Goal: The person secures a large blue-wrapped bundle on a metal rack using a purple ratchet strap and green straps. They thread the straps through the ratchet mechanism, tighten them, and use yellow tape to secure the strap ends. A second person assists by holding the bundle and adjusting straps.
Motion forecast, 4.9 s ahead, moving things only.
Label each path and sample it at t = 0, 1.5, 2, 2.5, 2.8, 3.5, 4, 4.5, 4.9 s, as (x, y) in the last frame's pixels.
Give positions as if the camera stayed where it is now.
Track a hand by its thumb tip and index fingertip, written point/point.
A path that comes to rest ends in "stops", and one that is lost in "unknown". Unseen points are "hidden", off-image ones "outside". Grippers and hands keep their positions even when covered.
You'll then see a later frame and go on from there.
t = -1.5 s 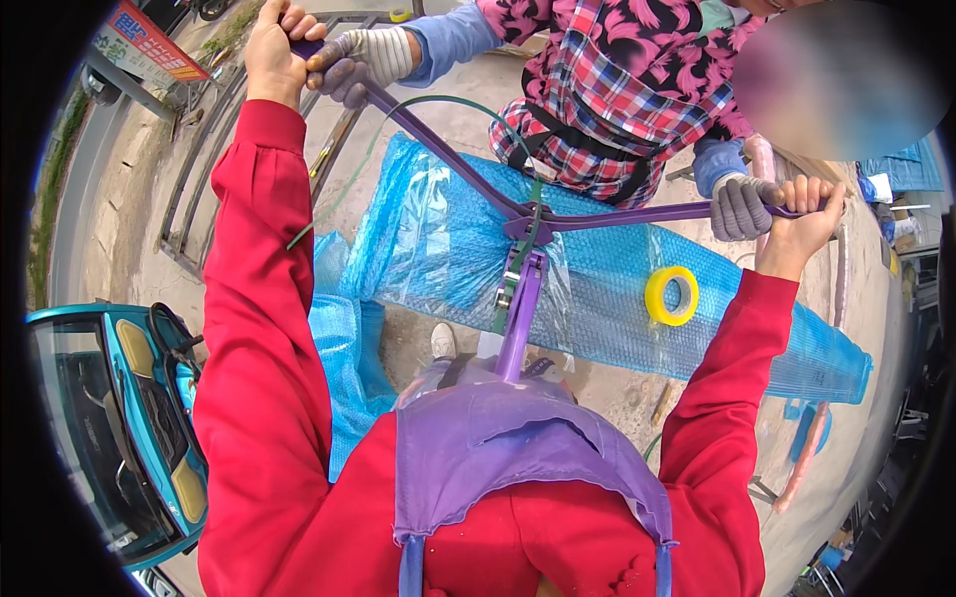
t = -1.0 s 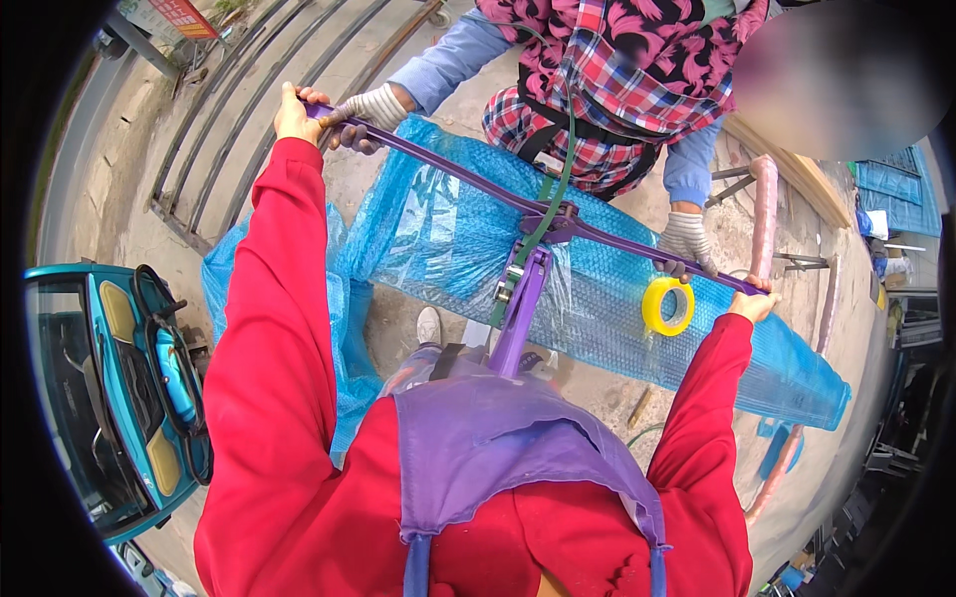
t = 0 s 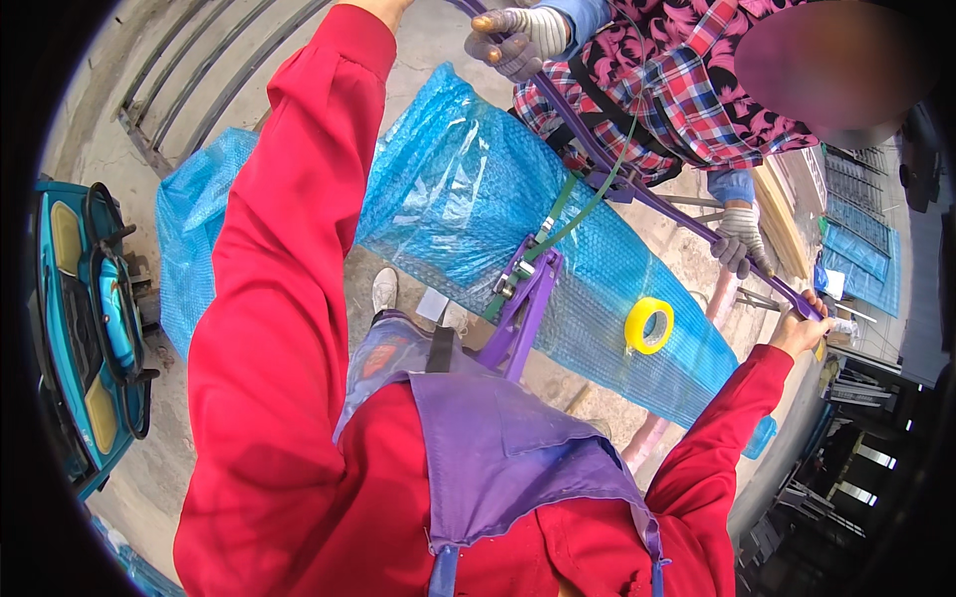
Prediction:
long-handled purple crimping pliers: (617, 181) (669, 217) (669, 217) (669, 217) (669, 217) (598, 243) (585, 226) (611, 238) (576, 224)
purple ratchet strap tensioner: (526, 296) (507, 286) stops
green plastic strap: (618, 161) (469, 162) (403, 262) (368, 190) (369, 164) (380, 124) (400, 112) (404, 96) (425, 60)
left hand: outside (495, 200)/(495, 199) (425, 245)/(432, 250) (326, 151)/(323, 143) (276, 77)/(291, 69) outside outside outside outside
right hand: (833, 325)/(820, 305) (544, 270)/(543, 244) (539, 253)/(530, 230) (668, 298)/(666, 284) (748, 349)/(745, 336) (791, 339)/(775, 337) (762, 339)/(748, 337) (793, 335)/(775, 333) (828, 326)/(806, 330)

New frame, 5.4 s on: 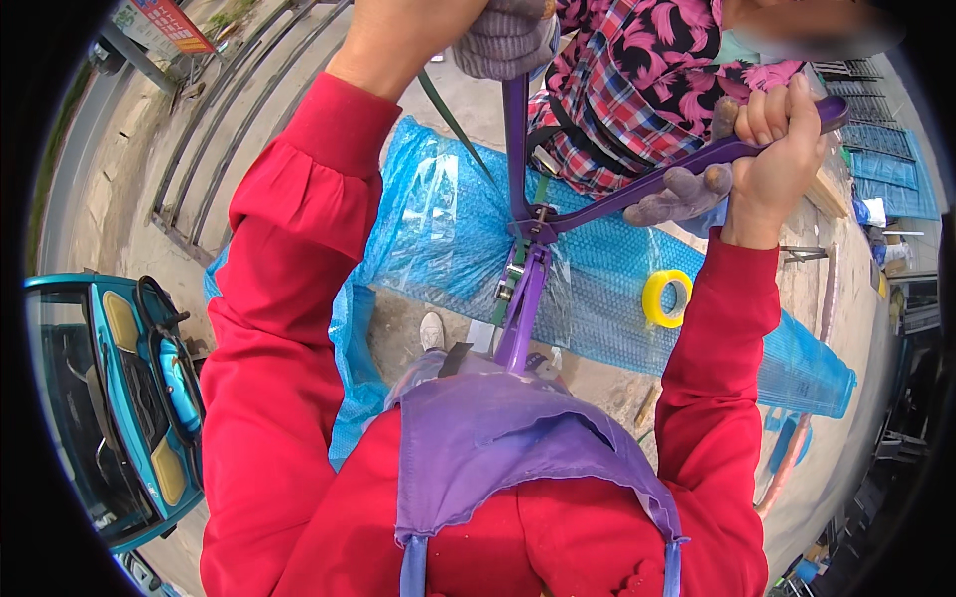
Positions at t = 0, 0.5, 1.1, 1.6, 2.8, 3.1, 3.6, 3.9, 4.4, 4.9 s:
long-handled purple crimping pliers: (535, 225) (529, 228) (538, 224) (517, 210) stops
green plastic strap: (436, 101) (378, 122) (373, 225) (385, 293) (403, 317) (423, 318) (440, 359) (440, 387) (482, 352) (447, 275)
left hand: outside outside (237, 181)/(263, 170) (263, 283)/(285, 275) (309, 285)/(331, 290) (326, 311)/(348, 318) (359, 284)/(375, 298) (440, 292)/(443, 313) (487, 342)/(481, 352) (485, 336)/(482, 351)
right hand: (797, 88)/(789, 116) (807, 100)/(795, 126) (749, 282)/(735, 273) (756, 258)/(744, 256) (503, 350)/(509, 343) (499, 348)/(506, 338) (494, 341)/(501, 329) (499, 347)/(504, 342) (490, 335)/(487, 339) (486, 336)/(485, 335)

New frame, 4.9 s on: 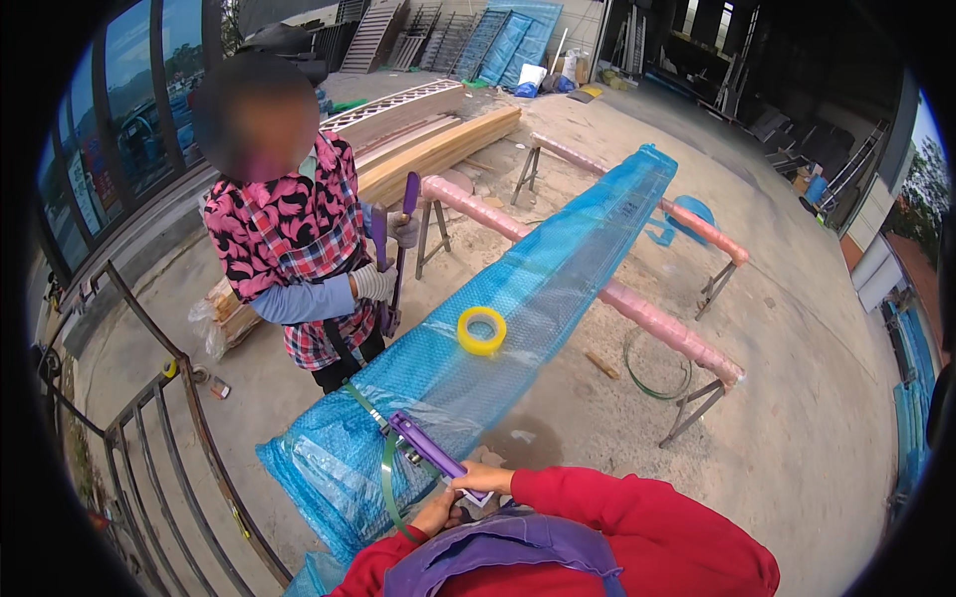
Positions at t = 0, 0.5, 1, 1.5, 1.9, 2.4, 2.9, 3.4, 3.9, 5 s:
purple ratchet strap tensioner: (423, 446) (431, 439) (435, 438) (442, 418) (448, 421) (574, 410) (656, 494) (632, 467) (622, 439) (637, 425)
green plastic strap: (388, 488) (387, 470) (442, 484) (399, 490) (393, 499) (476, 414) (690, 392) (676, 395) (647, 366) (617, 341)
left hand: (449, 484)/(465, 492) (470, 461)/(463, 484) (478, 464)/(482, 473) (473, 479)/(480, 488) (421, 505)/(433, 504) (467, 456)/(494, 472) (608, 407)/(599, 413) (622, 475)/(606, 483) (610, 475)/(602, 472) (615, 367)/(620, 378)
right hand: (448, 484)/(453, 484) (462, 486)/(465, 487) (473, 483)/(478, 470) (489, 437)/(491, 425) (495, 440)/(496, 424) (611, 453)/(610, 444) (650, 514)/(646, 517) (631, 491)/(624, 491) (637, 467)/(618, 463) (666, 464)/(668, 460)

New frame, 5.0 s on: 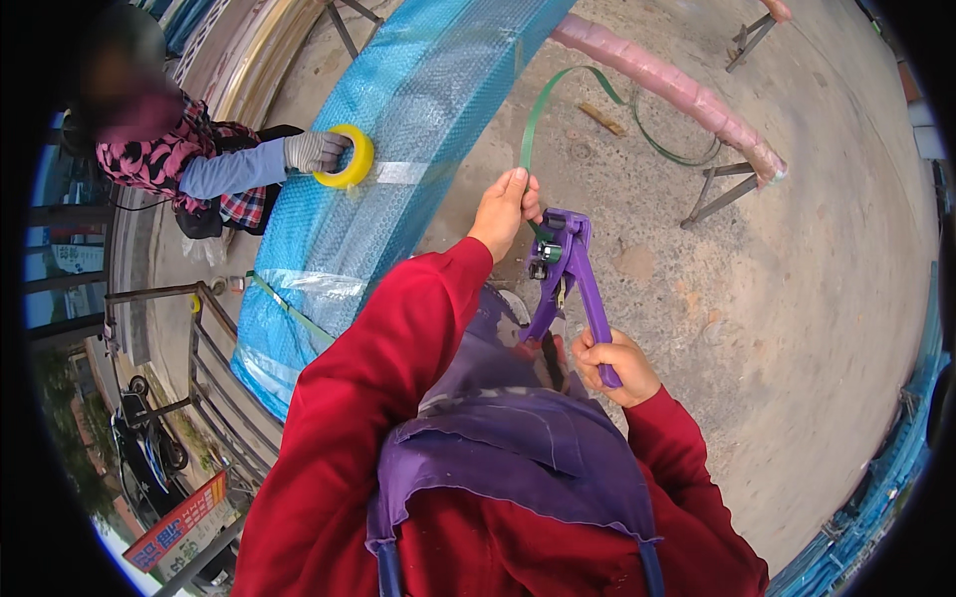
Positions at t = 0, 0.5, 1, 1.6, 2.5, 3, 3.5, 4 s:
purple ratchet strap tensioner: (566, 264) (544, 274) (525, 281) (640, 226) (613, 228) (502, 275) (438, 366) (383, 459)
green plastic strap: (533, 119) (460, 178) (433, 195) (387, 228) (540, 210) hidden hidden hidden
left hand: (521, 171)/(534, 187) (468, 198)/(482, 208) (441, 209)/(454, 217) (379, 235)/(392, 243) (490, 270)/(491, 260) (484, 328)/(473, 319) (451, 382)/(455, 385) (397, 471)/(408, 473)
right hand: (588, 357)/(595, 347) (577, 369)/(584, 361) (572, 366)/(579, 360) (647, 313)/(652, 307) (638, 314)/(642, 307) (553, 319)/(553, 315) (436, 346)/(454, 359) (334, 372)/(343, 372)

